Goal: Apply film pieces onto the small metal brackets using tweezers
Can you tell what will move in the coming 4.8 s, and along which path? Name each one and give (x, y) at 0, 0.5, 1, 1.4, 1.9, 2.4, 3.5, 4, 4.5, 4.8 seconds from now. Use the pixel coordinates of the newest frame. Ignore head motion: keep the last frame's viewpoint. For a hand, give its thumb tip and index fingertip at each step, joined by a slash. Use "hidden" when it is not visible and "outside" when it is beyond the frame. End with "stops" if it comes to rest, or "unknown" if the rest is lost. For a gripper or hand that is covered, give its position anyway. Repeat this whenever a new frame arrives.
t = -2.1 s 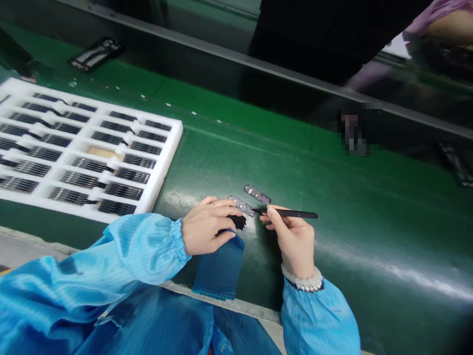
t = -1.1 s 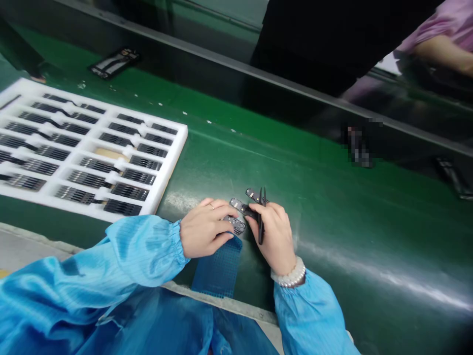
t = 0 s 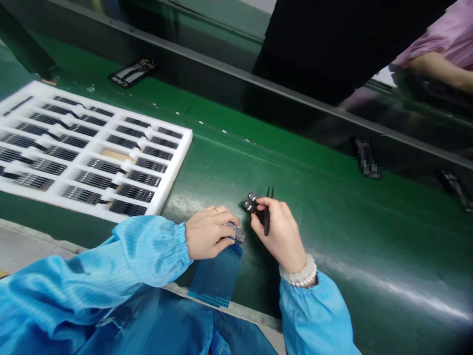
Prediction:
black tweezers: (268, 211) (297, 209) (283, 248) (283, 250) (282, 249) (281, 248) (283, 242) (276, 236) stops
blue film sheet: (217, 273) (221, 271) (227, 264) (231, 265) (228, 265) (226, 264) (226, 268) (218, 270) (216, 269) (214, 269)
small metal bracket: (253, 209) (262, 200) stops
right hand: (259, 214)/(257, 203) (283, 211)/(281, 196) (269, 246)/(267, 237) (261, 248)/(262, 240) (259, 247)/(259, 239) (259, 247)/(259, 239) (267, 240)/(266, 235) (260, 234)/(260, 233) (259, 234)/(259, 232) (258, 237)/(258, 234)

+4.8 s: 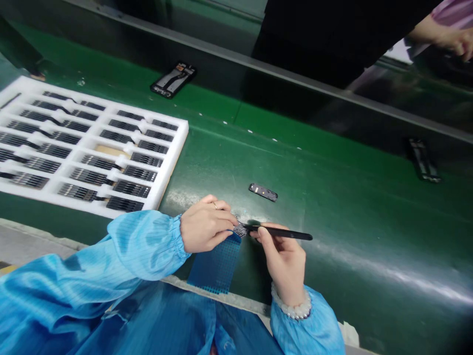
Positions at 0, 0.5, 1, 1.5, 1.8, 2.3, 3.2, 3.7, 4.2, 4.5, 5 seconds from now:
black tweezers: (279, 232) (287, 248) (257, 231) (276, 231) (272, 232) (299, 199) (290, 243) (281, 244) (278, 244) (278, 244) (287, 236)
blue film sheet: (215, 262) (213, 262) (209, 268) (211, 268) (213, 270) (217, 268) (232, 254) (229, 261) (226, 262) (224, 263) (219, 271)
small metal bracket: (238, 229) (239, 227) (233, 222) (244, 226) (242, 226) (269, 189) (262, 191) stops
left hand: (233, 230)/(233, 233) (233, 231)/(233, 234) (231, 234)/(229, 234) (232, 234)/(230, 234) (234, 238)/(233, 237) (234, 236)/(234, 236) (237, 232)/(241, 220) (241, 234)/(232, 232) (241, 237)/(231, 235) (241, 237)/(231, 235) (239, 243)/(231, 239)
right hand: (260, 230)/(260, 227) (267, 240)/(269, 226) (244, 234)/(239, 226) (261, 237)/(261, 234) (254, 236)/(260, 230) (279, 201)/(290, 197) (272, 237)/(272, 225) (257, 241)/(255, 232) (255, 242)/(252, 232) (255, 242)/(252, 234) (271, 231)/(268, 228)

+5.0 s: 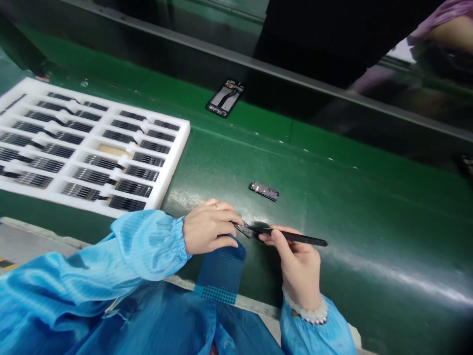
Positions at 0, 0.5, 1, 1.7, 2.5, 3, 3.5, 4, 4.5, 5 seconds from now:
black tweezers: (288, 236) (288, 237) (287, 236) (287, 237) (282, 254) (261, 227) (288, 222) (275, 224) (307, 195) (300, 201)
blue film sheet: (221, 270) (221, 269) (221, 268) (221, 268) (221, 268) (216, 268) (220, 267) (233, 268) (223, 268) (223, 271)
small metal bracket: (243, 229) (243, 227) (244, 227) (244, 227) (244, 227) (239, 224) (255, 219) (247, 222) (271, 193) (267, 190)
left hand: (241, 243)/(232, 238) (239, 239)/(231, 238) (240, 239)/(232, 237) (239, 238)/(232, 238) (239, 238)/(232, 237) (233, 237)/(230, 233) (236, 236)/(232, 232) (242, 242)/(240, 238) (239, 237)/(234, 235) (239, 246)/(234, 243)
right hand: (273, 231)/(270, 228) (269, 231)/(267, 231) (269, 231)/(266, 230) (268, 232)/(266, 231) (264, 247)/(264, 239) (247, 232)/(242, 225) (261, 229)/(266, 219) (252, 231)/(261, 220) (277, 202)/(291, 195) (269, 210)/(278, 205)

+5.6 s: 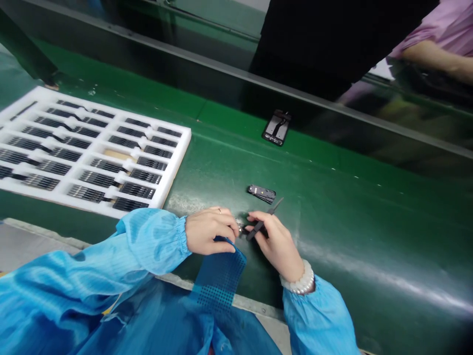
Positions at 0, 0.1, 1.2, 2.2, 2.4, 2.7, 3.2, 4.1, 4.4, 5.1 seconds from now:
black tweezers: (265, 219) (274, 219) (280, 251) (277, 250) (285, 237) (285, 234) (286, 235) (286, 235) (285, 239) (278, 241)
blue film sheet: (220, 274) (221, 272) (229, 266) (225, 269) (223, 273) stops
right hand: (257, 227)/(251, 218) (264, 225)/(259, 215) (256, 248)/(256, 239) (255, 246)/(253, 240) (266, 235)/(265, 232) (268, 231)/(265, 230) (268, 229)/(266, 229) (268, 230)/(266, 229) (267, 234)/(265, 232) (265, 241)/(261, 227)

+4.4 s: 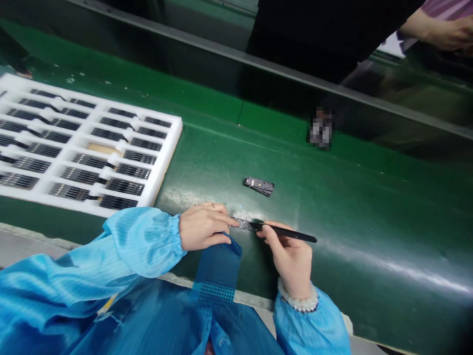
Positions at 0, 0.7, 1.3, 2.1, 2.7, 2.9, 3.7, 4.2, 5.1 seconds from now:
black tweezers: (283, 232) (276, 235) (290, 180) (280, 184) (300, 196) (291, 195) (296, 192) stops
blue film sheet: (218, 270) (218, 269) (217, 247) stops
small metal bracket: (243, 225) (243, 225) (266, 184) hidden hidden hidden hidden hidden hidden
stack of metal brackets: hidden hidden (257, 184) (257, 184) (258, 186) (260, 190) (86, 131) (107, 148) hidden
left hand: (233, 239)/(227, 238) (233, 241)/(227, 238) (230, 214)/(236, 207) (252, 175)/(256, 174) (246, 187)/(251, 180) (254, 193)/(257, 184) (93, 127)/(104, 132) (107, 148)/(120, 142) (100, 167)/(112, 161)
right hand: (264, 227)/(262, 225) (262, 234)/(258, 220) (268, 191)/(271, 182) (263, 194)/(264, 181) (275, 200)/(287, 189) (275, 199)/(284, 186) (278, 195)/(286, 182) stops

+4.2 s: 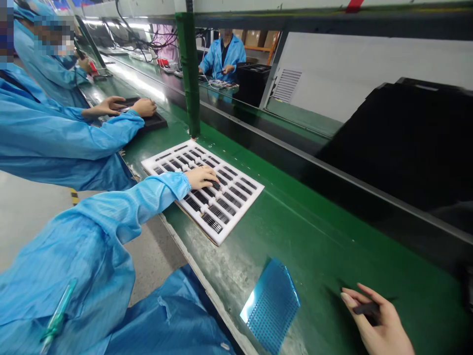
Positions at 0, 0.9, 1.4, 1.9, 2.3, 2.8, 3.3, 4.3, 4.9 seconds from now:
black tweezers: (370, 307) (370, 307) (361, 305) (352, 303) (346, 291) (330, 276) (329, 287) (317, 324) (360, 330)
blue film sheet: (271, 306) (271, 306) (271, 306) (271, 306) (271, 306) (271, 306) (271, 306) (286, 318) (287, 315)
stack of metal brackets: hidden hidden hidden (280, 219) (302, 250) (305, 262) (306, 272) stops
left hand: (212, 183)/(218, 183) (203, 192)/(210, 192) (203, 193)/(208, 193) (277, 221)/(274, 216) (298, 253)/(301, 247) (290, 260)/(303, 254) (292, 275)/(302, 255) (292, 296)/(292, 291) (298, 291)/(292, 290)

